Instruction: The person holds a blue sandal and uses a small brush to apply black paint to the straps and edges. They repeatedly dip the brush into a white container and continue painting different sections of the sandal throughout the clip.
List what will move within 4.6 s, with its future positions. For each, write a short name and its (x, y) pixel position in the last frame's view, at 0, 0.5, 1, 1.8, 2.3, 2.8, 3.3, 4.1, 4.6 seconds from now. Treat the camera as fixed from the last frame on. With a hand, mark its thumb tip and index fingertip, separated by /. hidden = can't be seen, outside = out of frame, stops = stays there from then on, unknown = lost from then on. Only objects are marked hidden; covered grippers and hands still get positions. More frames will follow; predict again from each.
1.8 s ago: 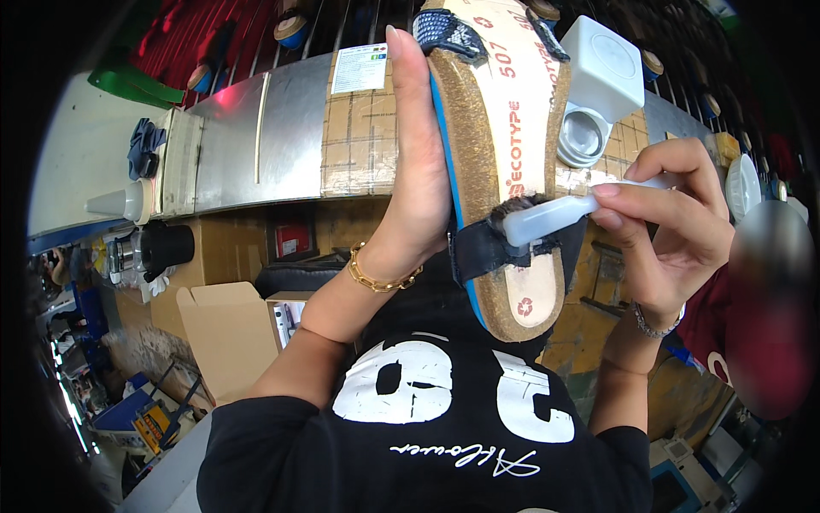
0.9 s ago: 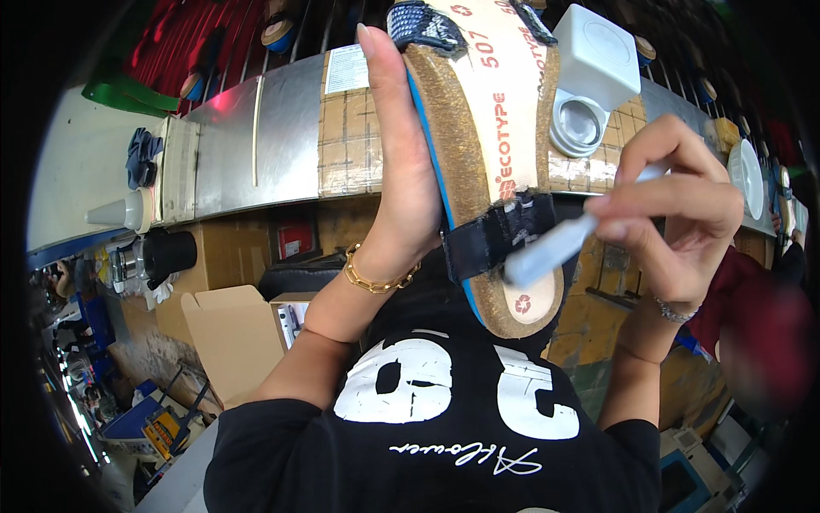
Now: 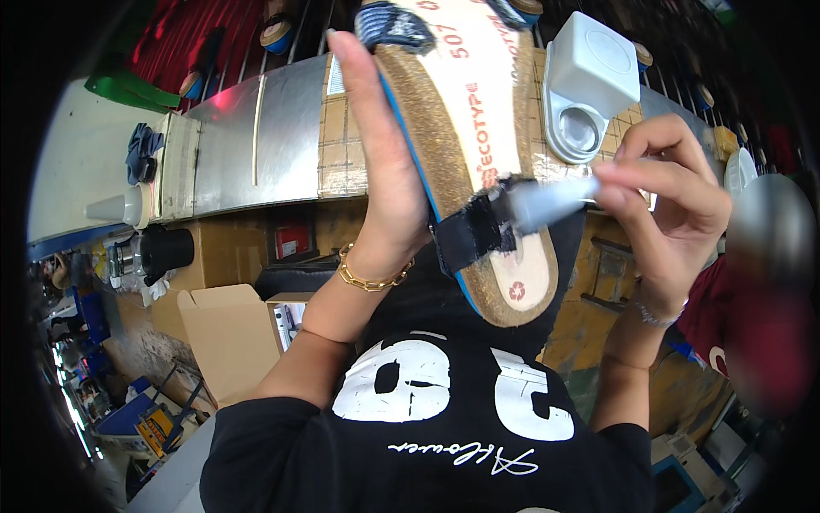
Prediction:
small white-handled brush: (583, 190) (557, 244) (560, 227) (546, 294) (552, 273) (528, 242) (569, 83) (605, 171) (616, 167)
blue cork-soled sandal: (464, 147) (397, 112) (408, 120) (465, 156) (474, 170) (462, 152) (476, 149) outside outside
left hand: (320, 54)/(402, 9) (310, 121)/(243, 88) (267, 81)/(350, 13) (376, 32)/(489, 42) (400, 49)/(504, 65) (354, 34)/(502, 48) (401, 49)/(501, 78) outside outside
right hand: (588, 224)/(590, 190) (565, 261)/(574, 232) (567, 246)/(567, 223) (553, 275)/(558, 251) (554, 269)/(555, 242) (544, 266)/(545, 248) (584, 103)/(587, 84) (607, 174)/(612, 159) (617, 173)/(617, 152)

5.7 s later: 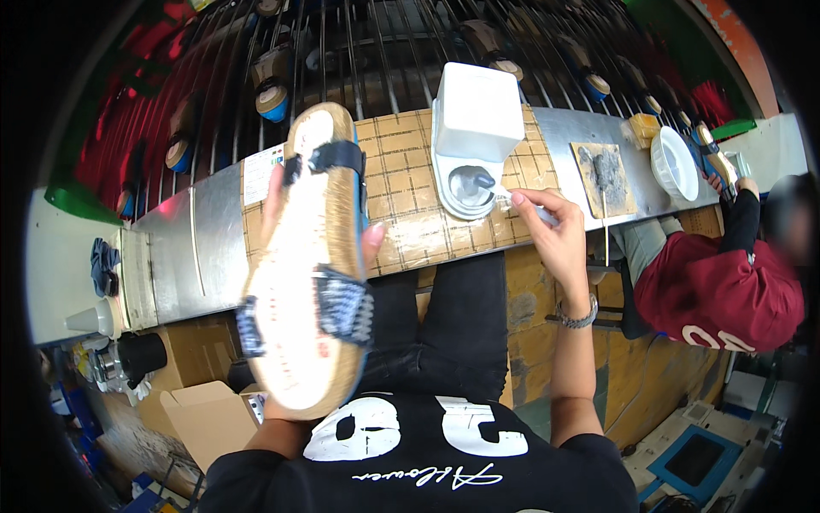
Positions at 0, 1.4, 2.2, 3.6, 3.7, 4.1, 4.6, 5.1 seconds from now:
small white-handled brush: (509, 196) (542, 213) (546, 252) (532, 253) (531, 255) (518, 297) (498, 340) (512, 312)
blue cork-soled sandal: (311, 263) (450, 273) (454, 275) (438, 268) (438, 268) (417, 265) (410, 269) (422, 263)
left hand: (385, 233)/(280, 163) (410, 257)/(397, 217) (420, 285)/(392, 227) (409, 260)/(345, 202) (409, 255)/(345, 198) (375, 228)/(304, 173) (368, 205)/(312, 156) (408, 214)/(339, 152)
right hand: (517, 199)/(515, 193) (549, 222)/(556, 196) (558, 264)/(558, 236) (542, 259)/(545, 229) (541, 262)/(544, 231) (524, 306)/(529, 278) (511, 345)/(509, 331) (518, 301)/(509, 272)

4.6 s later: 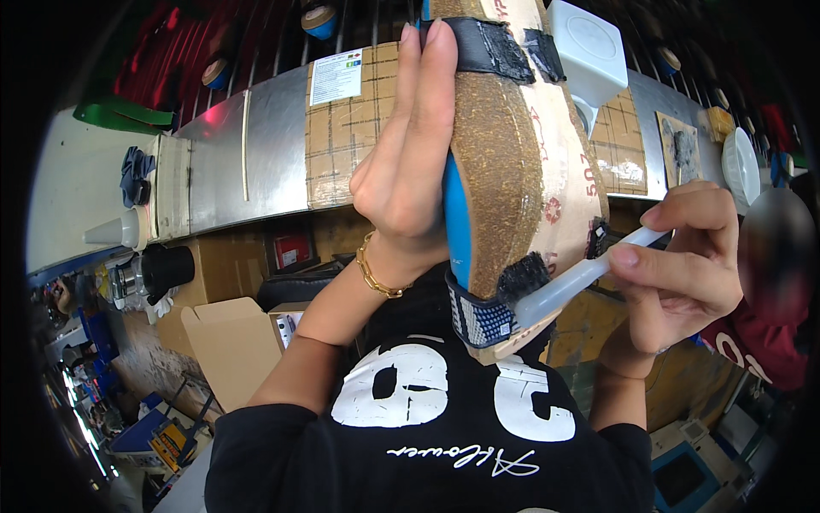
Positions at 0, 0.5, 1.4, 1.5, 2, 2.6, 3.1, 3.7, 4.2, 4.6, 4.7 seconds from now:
small white-handled brush: (592, 269) (622, 234) (592, 193) (592, 207) (593, 267) (581, 238) (542, 273) (563, 295) (577, 259) (618, 146) (612, 141)
blue cork-soled sandal: (515, 167) (519, 170) (498, 141) (501, 145) (504, 161) (488, 138) (474, 141) (462, 170) (441, 170) (398, 105) (412, 109)
left hand: (468, 97)/(430, 19) (506, 120)/(451, 31) (479, 97)/(419, 11) (480, 98)/(421, 12) (479, 108)/(427, 19) (469, 105)/(393, 18) (454, 111)/(419, 31) (473, 131)/(442, 53) (477, 130)/(438, 54) (385, 130)/(367, 79) (323, 118)/(363, 77)
right hand: (599, 279)/(611, 257) (631, 222)/(625, 189) (599, 206)/(614, 174) (594, 218)/(609, 187) (600, 270)/(606, 227) (569, 275)/(584, 259) (562, 280)/(554, 258) (579, 269)/(580, 255) (577, 263)/(592, 244) (628, 168)/(628, 149) (624, 154)/(622, 139)

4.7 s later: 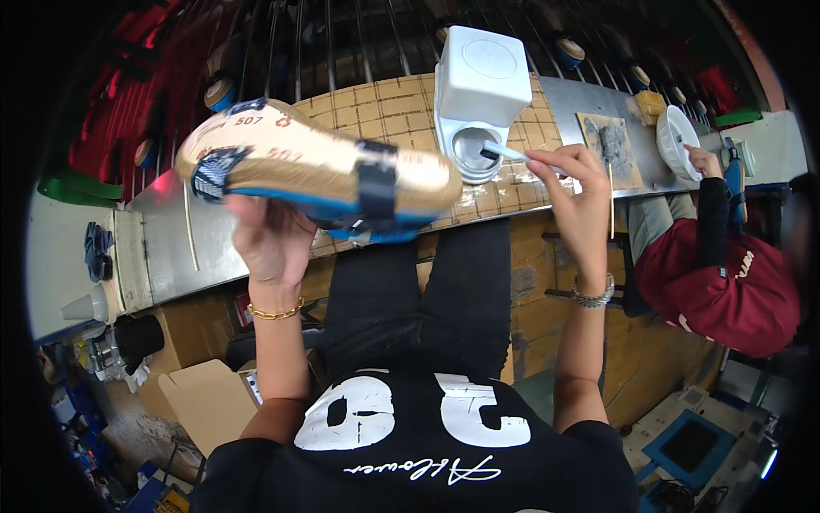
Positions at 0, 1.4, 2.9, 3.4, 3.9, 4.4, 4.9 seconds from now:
small white-handled brush: (520, 156) (494, 167) (478, 194) (477, 172) (486, 159) (475, 202) (480, 198)
blue cork-soled sandal: (320, 169) (420, 220) (398, 222) (403, 219) (408, 231) (403, 236) (408, 241)
left hand: (241, 197)/(276, 144) (304, 198)/(450, 178) (271, 147)/(417, 123) (289, 161)/(424, 129) (285, 150)/(436, 128) (272, 132)/(431, 114) (271, 136)/(437, 113)
right hand: (534, 167)/(531, 152) (499, 174)/(509, 148) (488, 189)/(491, 162) (504, 192)/(512, 170) (495, 168)/(501, 141) (489, 202)/(487, 178) (497, 200)/(494, 173)

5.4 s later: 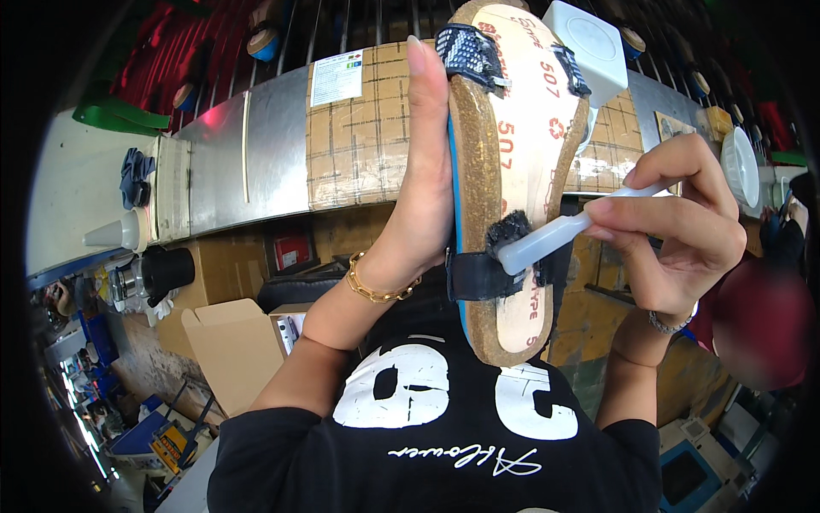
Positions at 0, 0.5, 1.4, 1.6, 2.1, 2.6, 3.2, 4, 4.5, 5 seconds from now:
small white-handled brush: (577, 223) (578, 207) (567, 206) (567, 214) (570, 259) (554, 236) (548, 228) (552, 272) (564, 276) (552, 205)
blue cork-soled sandal: (510, 180) (510, 181) (480, 160) (481, 162) (468, 157) (398, 124) (417, 133) (481, 179) (476, 180) (484, 165)
left hand: (392, 43)/(524, 58) (396, 42)/(521, 61) (343, 53)/(495, 47) (347, 55)/(495, 53) (313, 70)/(455, 45) (326, 121)/(259, 76) (277, 77)/(402, 32) (424, 44)/(518, 73) (412, 43)/(511, 75) (395, 37)/(515, 64)
right hand: (598, 236)/(601, 197) (595, 201)/(599, 158) (573, 210)/(583, 182) (575, 222)/(581, 193) (581, 256)/(584, 223) (557, 260)/(568, 225) (555, 252)/(562, 222) (552, 266)/(556, 241) (565, 279)/(569, 246) (553, 211)/(561, 186)

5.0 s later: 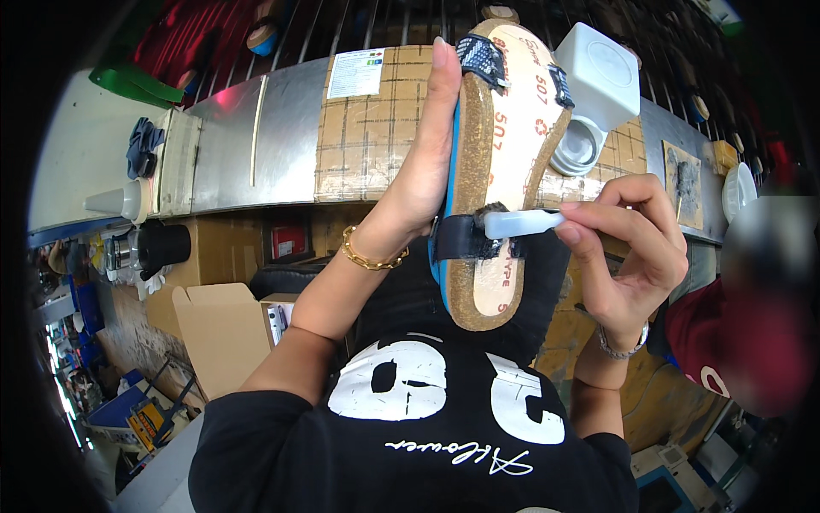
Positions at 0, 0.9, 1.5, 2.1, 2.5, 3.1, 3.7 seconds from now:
small white-handled brush: (557, 219) (602, 157) (554, 110) (570, 151) (602, 128) (619, 180) (582, 158)
blue cork-soled sandal: (497, 173) (487, 161) (493, 155) (470, 157) (447, 144) outside (326, 9)
blue cork-soled sandal: (498, 13) (498, 13) (498, 13) (498, 13) (498, 13) (498, 13) outside
left hand: (426, 39)/(536, 79) (405, 65)/(495, 95) (411, 67)/(506, 100) (441, 88)/(478, 125) (385, 69)/(452, 84) outside/(344, 0) (504, 21)/outside
right hand: (558, 225)/(569, 201) (617, 167)/(570, 153) (573, 127)/(574, 99) (583, 172)/(580, 161) (615, 137)/(593, 132) (620, 191)/(605, 180) (589, 166)/(589, 147)

